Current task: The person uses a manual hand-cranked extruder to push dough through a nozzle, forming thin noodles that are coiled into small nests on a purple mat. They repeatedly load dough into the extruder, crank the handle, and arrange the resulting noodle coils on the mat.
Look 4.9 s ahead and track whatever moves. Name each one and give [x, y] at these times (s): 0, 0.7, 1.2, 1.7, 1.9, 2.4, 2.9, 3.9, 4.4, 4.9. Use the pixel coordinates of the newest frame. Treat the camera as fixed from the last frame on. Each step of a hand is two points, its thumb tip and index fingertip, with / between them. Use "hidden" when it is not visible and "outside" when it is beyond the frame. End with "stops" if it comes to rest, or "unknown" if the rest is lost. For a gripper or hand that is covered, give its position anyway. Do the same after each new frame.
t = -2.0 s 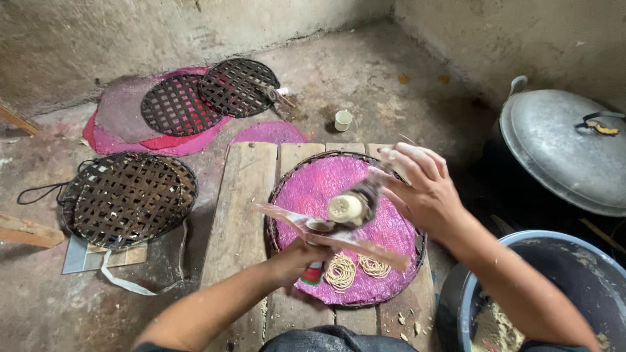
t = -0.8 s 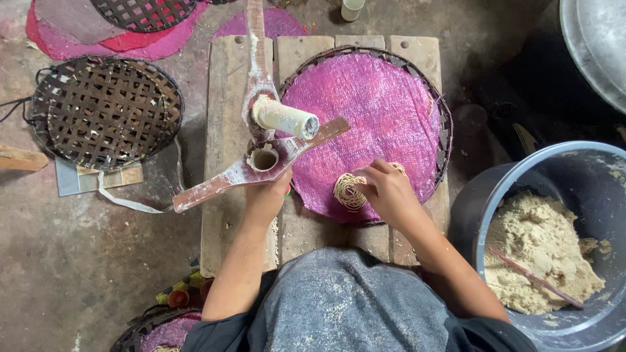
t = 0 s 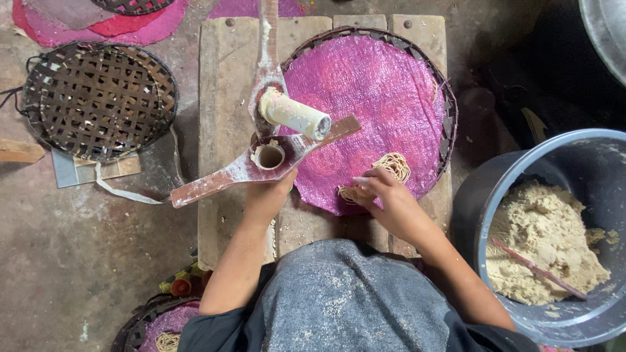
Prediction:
extruder barrel with wooden handles: [269, 157] [286, 160] [300, 148] [331, 154] [328, 156] [441, 173] [489, 168] [487, 167] [485, 162] [496, 159]
extruder plunger with wooden handle: [271, 105] [291, 105] [319, 94] [358, 107] [354, 106] [493, 140] [535, 148] [528, 140] [526, 137] [542, 134]
coiled noodle nest: [352, 195] [383, 199] [544, 239] hidden hidden hidden hidden hidden hidden hidden
handful of dough: hidden hidden hidden hidden hidden [454, 228] [452, 214] hidden hidden [476, 223]
left hand: [295, 165]/[290, 157] [310, 170]/[293, 146] [325, 162]/[319, 147] [350, 172]/[348, 164] [346, 176]/[343, 165] [456, 197]/[451, 178] [490, 196]/[498, 178] [498, 190]/[499, 184] [496, 186]/[498, 178] [510, 188]/[513, 177]
right hand: [362, 203]/[355, 181] [384, 202]/[374, 196] [544, 221]/[524, 232] [453, 253]/[442, 232] [437, 239]/[432, 223] [462, 237]/[448, 218] [451, 223]/[451, 204] [483, 170]/[453, 170] [488, 159]/[466, 151] [466, 231]/[470, 208]

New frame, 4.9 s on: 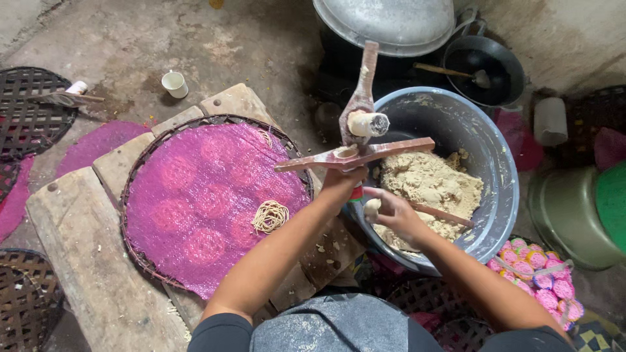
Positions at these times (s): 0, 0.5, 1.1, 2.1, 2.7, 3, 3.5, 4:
extruder barrel with wooden handles: [345, 155] [280, 181] [246, 213] [304, 225] [239, 277] [217, 253] [267, 240] [250, 244]
extruder plunger with wooden handle: [358, 121] [279, 127] [241, 155] [325, 186] [245, 302] [253, 223] [284, 207] [259, 217]
handful of dough: [373, 208] [384, 168] [239, 217] hidden hidden hidden hidden hidden
left hand: [368, 170]/[366, 161] [301, 174]/[269, 140] [243, 205]/[211, 170] [305, 242]/[314, 227] [257, 278]/[240, 246] [242, 262]/[239, 227] [151, 237]/[168, 214] [142, 229]/[154, 222]
right hand: [369, 219]/[362, 199] [395, 173]/[389, 157] [258, 223]/[232, 215] [353, 188]/[304, 134] [247, 314]/[220, 304] [290, 240]/[242, 209] [317, 196]/[321, 214] [293, 213]/[309, 219]

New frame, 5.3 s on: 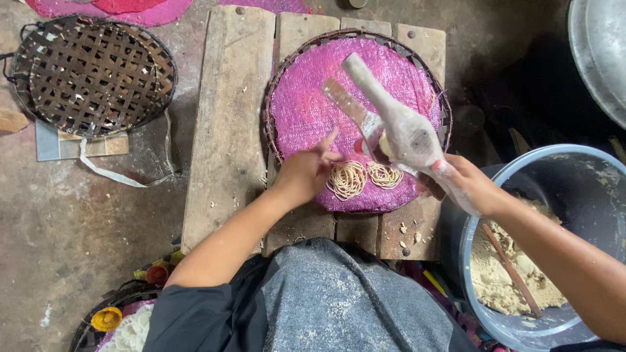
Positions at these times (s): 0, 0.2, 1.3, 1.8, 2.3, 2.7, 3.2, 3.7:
extruder barrel with wooden handles: [381, 145] [375, 146] [324, 138] [334, 119] [345, 97] [319, 84] [310, 65] [315, 57]
extruder plunger with wooden handle: [413, 139] [411, 140] [342, 121] [358, 106] [371, 87] [338, 64] [323, 45] [329, 39]
left hand: [326, 160]/[333, 132] [294, 114]/[319, 93] [216, 65]/[251, 80] [280, 58]/[317, 76] [291, 103]/[294, 79] [211, 4]/[249, 15] outside/[237, 3] outside
right hand: [437, 164]/[415, 166] [440, 162]/[404, 177] [365, 132]/[374, 165] [380, 118]/[375, 126] [394, 105]/[376, 123] [367, 78]/[370, 104] [353, 60]/[364, 82] [360, 51]/[362, 70]

